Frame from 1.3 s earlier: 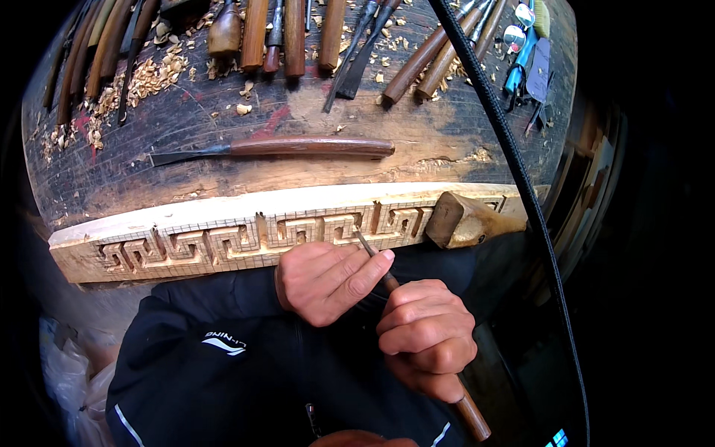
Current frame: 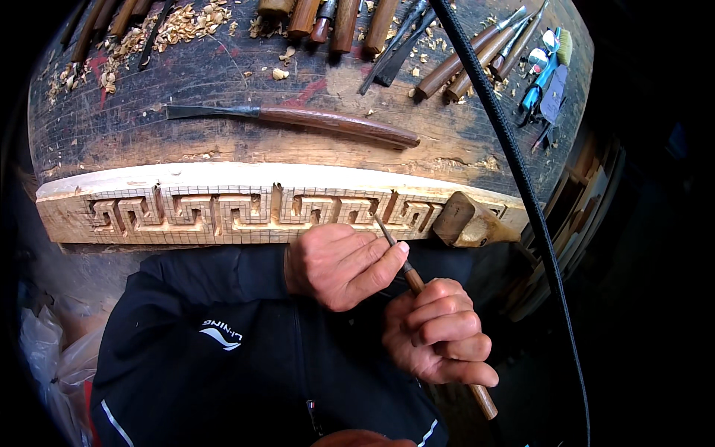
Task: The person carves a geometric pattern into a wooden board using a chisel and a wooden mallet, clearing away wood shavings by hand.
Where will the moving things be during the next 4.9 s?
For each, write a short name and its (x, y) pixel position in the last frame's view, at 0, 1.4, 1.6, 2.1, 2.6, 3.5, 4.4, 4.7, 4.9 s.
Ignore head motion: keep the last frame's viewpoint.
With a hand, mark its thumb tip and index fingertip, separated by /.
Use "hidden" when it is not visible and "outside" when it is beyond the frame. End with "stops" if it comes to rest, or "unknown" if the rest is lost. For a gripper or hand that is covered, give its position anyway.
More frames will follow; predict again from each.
narrow chisel with long wooden handle: (433, 313) (418, 320) (435, 322) (436, 314) (435, 304) (411, 319) (408, 321) (386, 312) (408, 322)
left hand: (387, 265)/(404, 246) (387, 273)/(401, 254) (390, 271)/(404, 249) (387, 265)/(400, 240) (383, 259)/(395, 233) (373, 242)/(395, 236) (369, 238)/(389, 229) (386, 253)/(400, 233) (415, 300)/(411, 283)
right hand: (494, 390)/(438, 351) (448, 434)/(413, 364) (465, 434)/(432, 360) (473, 422)/(431, 347) (469, 375)/(431, 335) (432, 403)/(400, 337) (445, 386)/(404, 333) (444, 330)/(408, 321) (431, 369)/(403, 346)

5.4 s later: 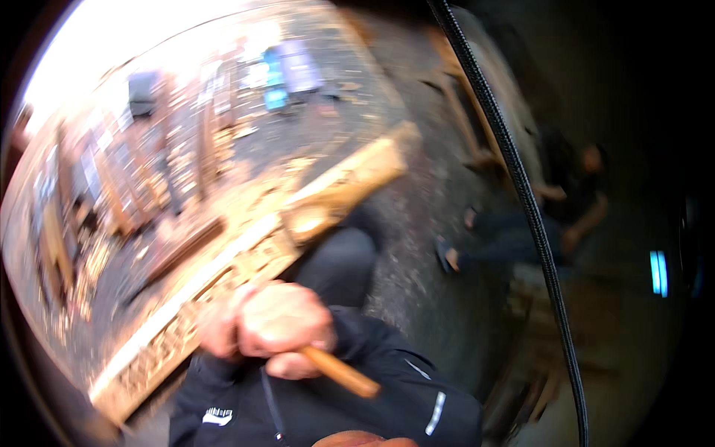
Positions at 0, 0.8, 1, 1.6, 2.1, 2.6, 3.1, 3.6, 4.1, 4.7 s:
narrow chisel with long wooden handle: (304, 352) (288, 327) (284, 327) (284, 326) (296, 291) (290, 321) (290, 321) (290, 321) (287, 319) (285, 287)
left hand: (264, 319)/(270, 294) (265, 292)/(255, 276) (263, 293)/(253, 278) (265, 293)/(253, 274) (260, 288)/(245, 262) (267, 299)/(252, 277) (266, 298)/(251, 273) (265, 298)/(251, 273) (265, 296)/(251, 272) (261, 291)/(244, 260)
right hand: (275, 368)/(278, 348) (284, 397)/(285, 340) (283, 396)/(283, 340) (275, 388)/(279, 338) (238, 295)/(274, 301) (275, 367)/(280, 335) (271, 364)/(278, 332) (269, 371)/(282, 332) (272, 377)/(283, 334) (220, 297)/(263, 297)

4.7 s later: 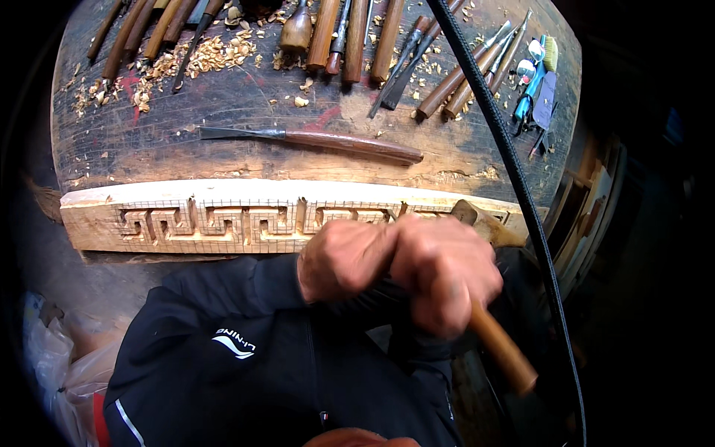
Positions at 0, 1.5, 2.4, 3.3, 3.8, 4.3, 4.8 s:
narrow chisel with long wooden handle: (460, 299) (435, 313) (417, 352) (470, 339) (594, 202) outside (594, 251)
left hand: (391, 252)/(411, 215) (396, 256)/(413, 232) (389, 284)/(408, 273) (382, 276)/(413, 263) (388, 255)/(402, 222) (378, 242)/(399, 182) (358, 247)/(361, 179)
right hand: (453, 298)/(432, 291) (475, 373)/(423, 330) (422, 416)/(397, 363) (489, 380)/(444, 337) (603, 180)/(543, 146) outside (610, 209)/(541, 178)

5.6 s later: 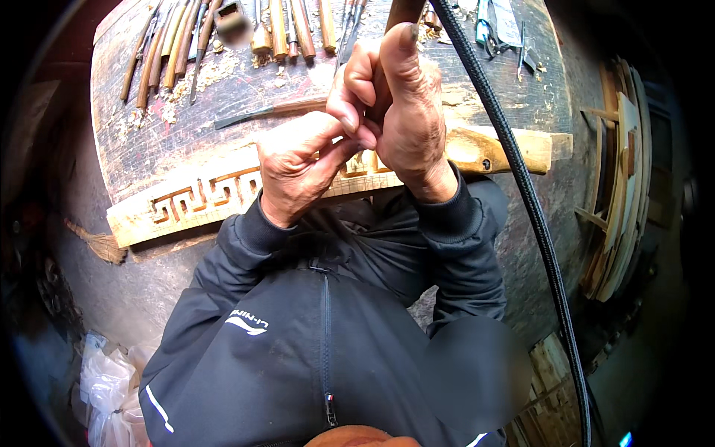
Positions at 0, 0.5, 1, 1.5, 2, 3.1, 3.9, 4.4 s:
narrow chisel with long wooden handle: (387, 73) (389, 67) (406, 72) (440, 251) (418, 241) (412, 231) (415, 237) (411, 229)
left hand: (362, 145)/(364, 124) (362, 143)/(362, 128) (359, 151)/(359, 141) (373, 203)/(378, 182) (371, 218)/(392, 182) (366, 214)/(375, 174) (390, 218)/(394, 184) (386, 216)/(391, 179)
right hand: (430, 24)/(360, 99) (420, 30)/(364, 100) (420, 64)/(373, 122) (408, 261)/(397, 239) (425, 300)/(407, 253) (359, 219)/(388, 229) (437, 321)/(415, 277) (414, 290)/(409, 267)

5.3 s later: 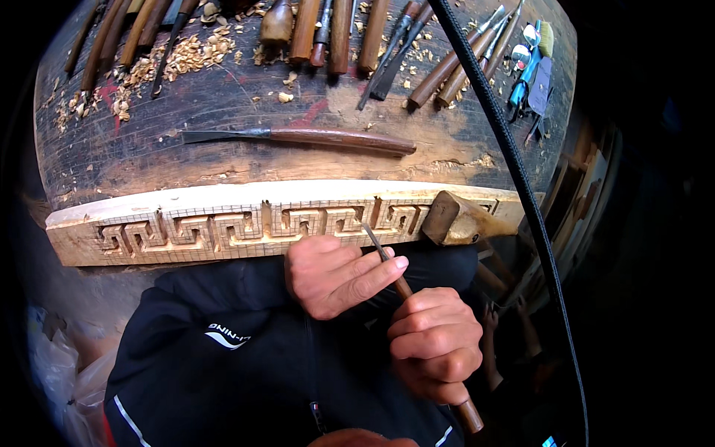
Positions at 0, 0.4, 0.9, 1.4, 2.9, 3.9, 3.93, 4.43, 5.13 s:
narrow chisel with long wooden handle: (421, 324) (420, 316) (418, 314) (409, 332) (405, 329) (412, 325) (412, 322) (423, 310) (406, 323)
left hand: (372, 275)/(403, 254) (367, 272)/(394, 248) (371, 271)/(390, 246) (379, 272)/(400, 255) (385, 279)/(399, 259) (380, 279)/(396, 253) (380, 279)/(395, 253) (381, 265)/(394, 243) (382, 274)/(394, 250)
right hand: (463, 408)/(418, 361) (479, 389)/(420, 349) (472, 375)/(410, 342) (436, 433)/(403, 374) (449, 434)/(408, 378) (464, 428)/(402, 364) (468, 425)/(405, 363) (493, 384)/(423, 345) (457, 421)/(400, 363)

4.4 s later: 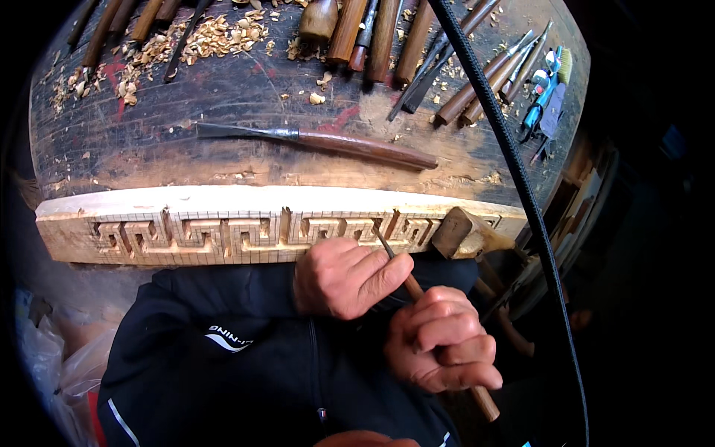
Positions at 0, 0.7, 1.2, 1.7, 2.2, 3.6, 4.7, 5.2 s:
narrow chisel with long wooden handle: (435, 322) (419, 334) (420, 336) (424, 332) (437, 327) (384, 304) (409, 9) (431, 53)
left hand: (390, 274)/(406, 254) (391, 283)/(407, 261) (387, 277)/(404, 262) (391, 276)/(409, 256) (391, 264)/(407, 249) (360, 236)/(378, 232) (269, 158)/(263, 150) (270, 154)/(264, 148)
right hand: (499, 392)/(436, 355) (467, 424)/(414, 372) (470, 417)/(416, 369) (468, 416)/(416, 367) (484, 386)/(430, 350) (375, 344)/(397, 319) outside (391, 34)/(394, 8)

